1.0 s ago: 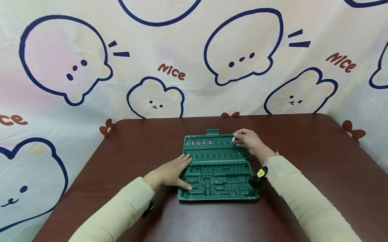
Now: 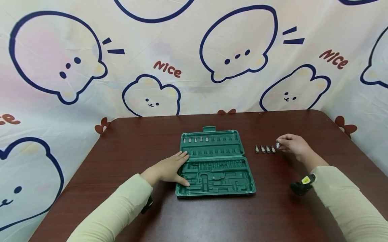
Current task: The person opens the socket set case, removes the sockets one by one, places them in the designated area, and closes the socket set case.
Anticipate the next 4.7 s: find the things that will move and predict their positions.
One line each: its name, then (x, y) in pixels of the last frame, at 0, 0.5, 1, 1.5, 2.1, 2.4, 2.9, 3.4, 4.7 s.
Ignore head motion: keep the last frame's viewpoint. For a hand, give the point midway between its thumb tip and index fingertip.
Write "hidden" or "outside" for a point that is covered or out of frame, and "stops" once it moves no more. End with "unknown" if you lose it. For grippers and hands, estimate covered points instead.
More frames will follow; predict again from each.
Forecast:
right hand: (273, 140) (273, 143) (272, 145) (273, 144) (262, 136) (245, 134) (222, 131) (208, 133) (201, 134)

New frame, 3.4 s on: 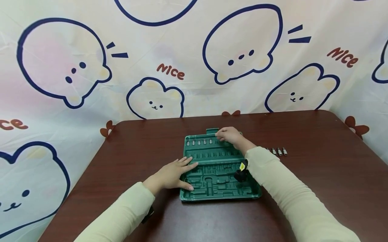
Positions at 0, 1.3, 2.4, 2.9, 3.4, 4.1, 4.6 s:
small silver bit socket: (210, 141) (210, 141) (236, 132) (274, 141) (290, 150) stops
right hand: (212, 135) (205, 136) (233, 126) (269, 134) (284, 143) (284, 147) (285, 146)

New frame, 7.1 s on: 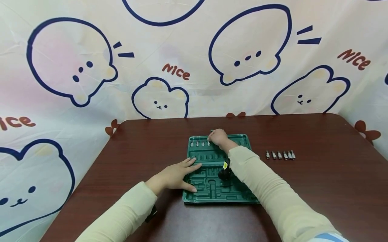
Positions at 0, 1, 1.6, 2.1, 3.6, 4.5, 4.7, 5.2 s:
small silver bit socket: (209, 143) (215, 136) (243, 138) (281, 146) (300, 154) stops
right hand: (204, 139) (211, 131) (239, 133) (276, 140) (293, 147) (245, 130) (228, 133) (204, 135)

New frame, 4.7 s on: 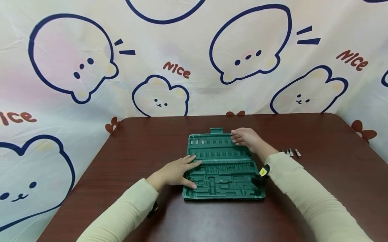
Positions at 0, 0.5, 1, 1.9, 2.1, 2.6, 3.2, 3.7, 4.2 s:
small silver bit socket: (202, 142) (202, 142) (202, 142) (203, 141) (203, 139) (210, 133) (231, 138) (265, 139) (303, 144)
right hand: (228, 132) (204, 133) (198, 137) (198, 138) (199, 137) (206, 129) (228, 133) (262, 133) (298, 138)

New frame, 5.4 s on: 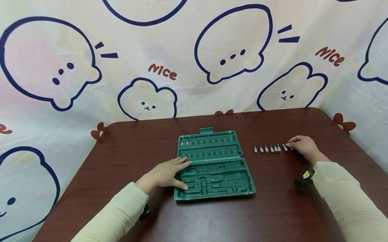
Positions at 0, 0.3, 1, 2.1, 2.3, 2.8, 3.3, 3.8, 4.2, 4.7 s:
small silver bit socket: (187, 143) (187, 143) (187, 143) (187, 143) (187, 143) (187, 143) (186, 143) (189, 137) (199, 133) (238, 137)
right hand: (283, 144) (285, 141) (265, 133) (192, 135) (188, 137) (184, 142) (181, 140) (185, 132) (196, 128) (234, 132)

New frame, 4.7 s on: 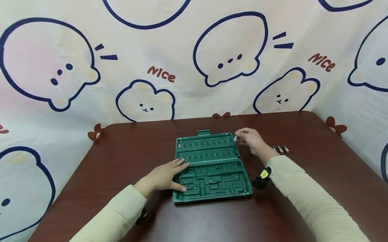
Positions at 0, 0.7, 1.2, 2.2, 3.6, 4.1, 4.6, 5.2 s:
small silver bit socket: (235, 138) (285, 141) (290, 148) stops
right hand: (232, 133) (280, 135) (284, 142) (283, 142) (211, 134) (186, 137) (176, 141) (176, 140)

